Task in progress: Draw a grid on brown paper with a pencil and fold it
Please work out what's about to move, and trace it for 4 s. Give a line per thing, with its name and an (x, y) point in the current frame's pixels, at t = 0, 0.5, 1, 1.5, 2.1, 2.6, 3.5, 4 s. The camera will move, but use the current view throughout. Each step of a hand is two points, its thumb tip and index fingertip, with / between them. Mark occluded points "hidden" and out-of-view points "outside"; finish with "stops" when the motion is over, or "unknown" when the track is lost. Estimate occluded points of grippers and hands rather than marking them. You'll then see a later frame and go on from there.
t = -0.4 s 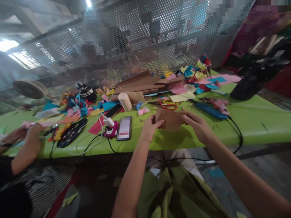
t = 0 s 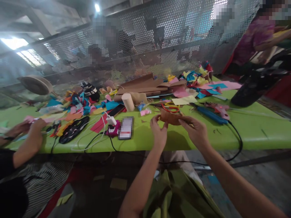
brown paper piece with grid: (172, 118) (172, 119) (166, 120) (174, 125) (173, 126) (173, 131) (168, 122) (166, 123)
left hand: (166, 122)/(159, 114) (174, 124)/(175, 124) (166, 121)/(167, 121) (171, 124)/(171, 124) (170, 127)/(169, 124) (169, 129)/(170, 129) (167, 125)/(167, 126) (179, 135)/(174, 126)
right hand: (178, 121)/(177, 119) (172, 126)/(170, 125) (189, 121)/(188, 124) (185, 118)/(183, 116) (182, 123)/(183, 122) (186, 126)/(185, 123) (178, 126)/(179, 125) (175, 132)/(174, 125)

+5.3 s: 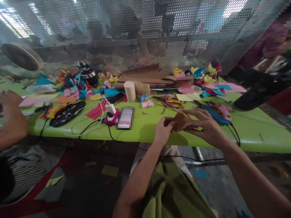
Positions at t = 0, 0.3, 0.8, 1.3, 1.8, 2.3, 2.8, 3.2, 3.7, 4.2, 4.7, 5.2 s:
brown paper piece with grid: (181, 122) (181, 122) (181, 125) (184, 124) (187, 123) (188, 123) (189, 124) (183, 112) (190, 111) (190, 111) (185, 110) (181, 108)
left hand: (176, 122)/(174, 121) (178, 124)/(178, 124) (181, 128)/(184, 131) (179, 127)/(181, 129) (182, 125)/(179, 124) (180, 124)/(179, 126) (182, 125)/(182, 126) (175, 118)/(177, 121) (175, 115)/(180, 111) (181, 118)/(176, 125) (178, 119)/(173, 126) (175, 118)/(170, 125)
right hand: (184, 128)/(182, 129) (182, 122)/(184, 123) (182, 123)/(183, 123) (183, 121)/(187, 120) (187, 119)/(192, 119) (187, 119)/(192, 118) (188, 119)/(191, 119) (191, 113)/(193, 110) (182, 109)/(183, 114) (185, 115)/(188, 116) (181, 113)/(183, 114) (175, 108)/(180, 114)

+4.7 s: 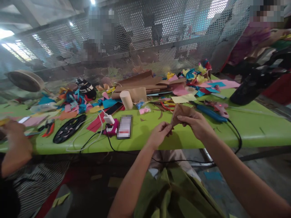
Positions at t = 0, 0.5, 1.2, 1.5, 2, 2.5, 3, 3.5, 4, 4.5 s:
brown paper piece with grid: (181, 114) (176, 112) (169, 103) (166, 100) (167, 101) (167, 107) (170, 111) (168, 113) (167, 108) (166, 103)
left hand: (174, 124)/(171, 130) (171, 122)/(168, 130) (167, 112)/(164, 118) (165, 108)/(162, 114) (165, 107)/(164, 115) (164, 114)/(160, 118) (165, 116)/(161, 120) (165, 117)/(161, 121) (160, 110)/(161, 117) (160, 110)/(157, 114)
right hand: (176, 117)/(179, 117) (170, 113)/(176, 118) (164, 104)/(167, 108) (163, 100)/(169, 107) (163, 102)/(169, 108) (163, 108)/(163, 103) (163, 106)/(167, 107) (162, 109)/(164, 111) unknown

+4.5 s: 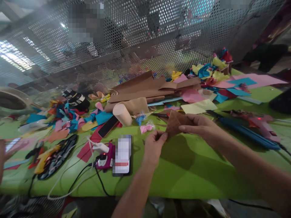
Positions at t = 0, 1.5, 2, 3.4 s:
brown paper piece with grid: (177, 124) (171, 127) (179, 133) (154, 122)
red and yellow scissors: (166, 116) (166, 116) (166, 116) (180, 114)
left hand: (169, 134)/(166, 138) (168, 131)/(166, 136) (176, 138)/(170, 139) (157, 131)/(154, 128)
right hand: (177, 127)/(177, 124) (174, 133)/(173, 129) (180, 128)/(175, 124) (180, 118)/(175, 108)

